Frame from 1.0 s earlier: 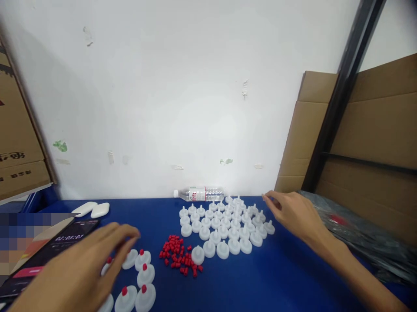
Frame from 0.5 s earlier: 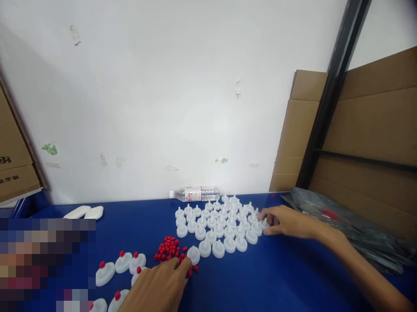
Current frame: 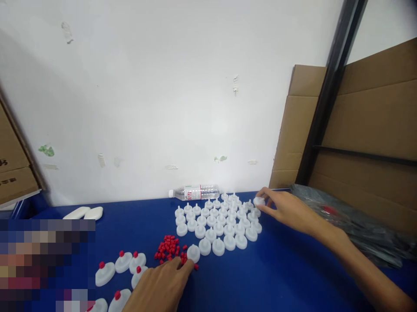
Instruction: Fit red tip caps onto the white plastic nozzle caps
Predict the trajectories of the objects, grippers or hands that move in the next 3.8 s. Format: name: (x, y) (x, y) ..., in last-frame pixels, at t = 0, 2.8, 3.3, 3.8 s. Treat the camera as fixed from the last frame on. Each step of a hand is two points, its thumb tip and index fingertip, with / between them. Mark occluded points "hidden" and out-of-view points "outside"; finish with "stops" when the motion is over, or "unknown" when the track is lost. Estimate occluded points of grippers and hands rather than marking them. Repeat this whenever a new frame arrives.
white plastic nozzle cap: (259, 202) (209, 297) (173, 295) (142, 293)
right hand: (258, 204)/(258, 199) outside/(203, 273) (217, 275)/(208, 277) (221, 255)/(211, 251)

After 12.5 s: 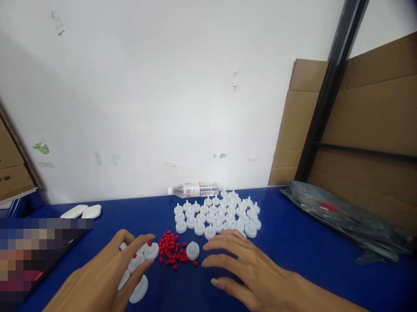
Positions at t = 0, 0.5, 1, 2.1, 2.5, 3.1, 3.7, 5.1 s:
white plastic nozzle cap: (192, 250) (192, 250) (198, 250) (203, 265) (204, 273) (208, 273) (209, 273) hidden
right hand: (216, 286)/(203, 267) (212, 290)/(193, 255) (213, 285)/(195, 253) (212, 291)/(199, 275) (211, 295)/(201, 286) (213, 289)/(199, 286) (216, 285)/(213, 285) unknown

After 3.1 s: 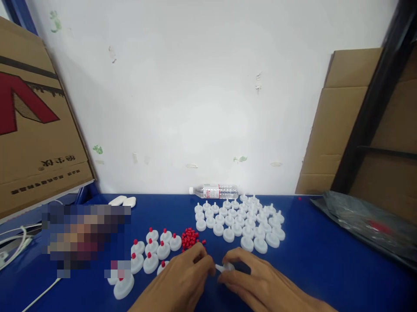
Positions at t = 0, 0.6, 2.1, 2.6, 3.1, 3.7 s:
white plastic nozzle cap: (229, 235) (229, 235) (229, 235) (229, 235) (225, 258) (227, 273)
left hand: (195, 272)/(213, 282) (216, 265)/(223, 277) unknown
right hand: (232, 285)/(218, 280) (235, 282)/(232, 281) unknown

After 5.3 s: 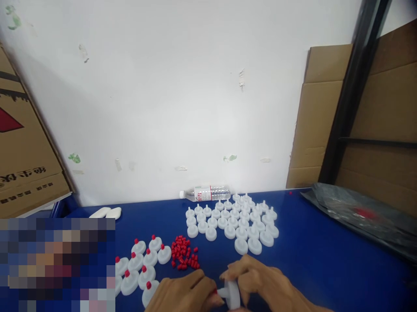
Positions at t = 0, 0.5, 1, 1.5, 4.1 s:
white plastic nozzle cap: (231, 295) (205, 276) (185, 261) (164, 272) hidden

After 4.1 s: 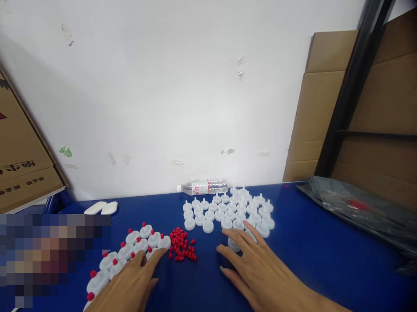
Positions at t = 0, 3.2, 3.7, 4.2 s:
white plastic nozzle cap: (235, 244) (240, 290) hidden hidden
white plastic nozzle cap: (251, 237) (251, 237) (252, 235) (234, 265)
right hand: (224, 268)/(218, 253) outside/(231, 295) (251, 219)/(252, 230) (231, 253)/(228, 259)

